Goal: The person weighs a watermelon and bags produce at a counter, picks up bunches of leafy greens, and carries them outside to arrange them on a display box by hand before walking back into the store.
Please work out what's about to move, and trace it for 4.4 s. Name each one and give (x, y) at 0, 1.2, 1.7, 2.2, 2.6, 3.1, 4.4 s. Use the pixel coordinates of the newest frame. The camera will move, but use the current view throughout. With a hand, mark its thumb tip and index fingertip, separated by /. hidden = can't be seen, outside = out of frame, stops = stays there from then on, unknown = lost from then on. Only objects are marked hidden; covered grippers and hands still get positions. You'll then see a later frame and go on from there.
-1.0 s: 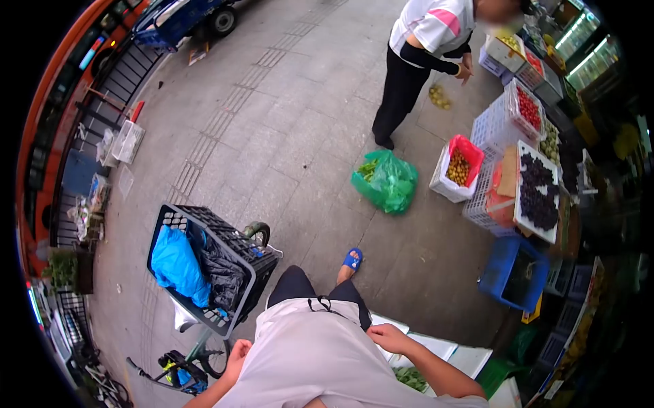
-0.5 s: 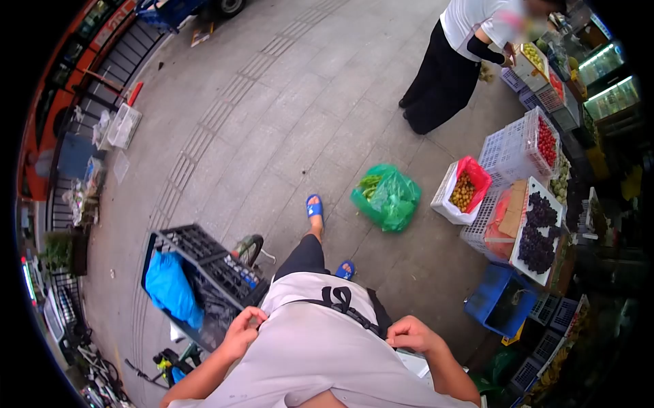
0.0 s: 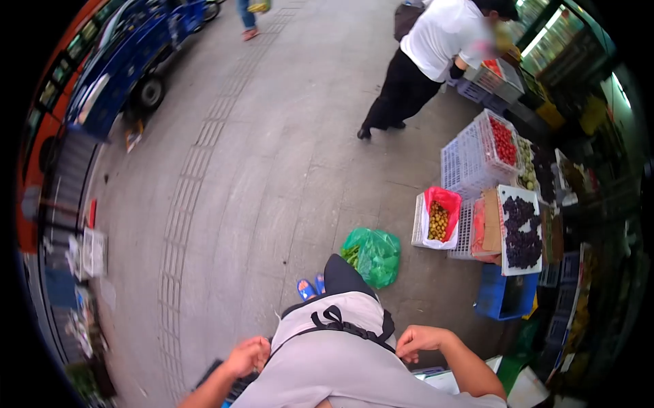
left hand: (265, 350)/(268, 349) (368, 49)/(364, 52) (407, 51)/(401, 54) unknown
right hand: (398, 352)/(396, 357) (415, 118)/(417, 124) (448, 93)/(449, 98) unknown

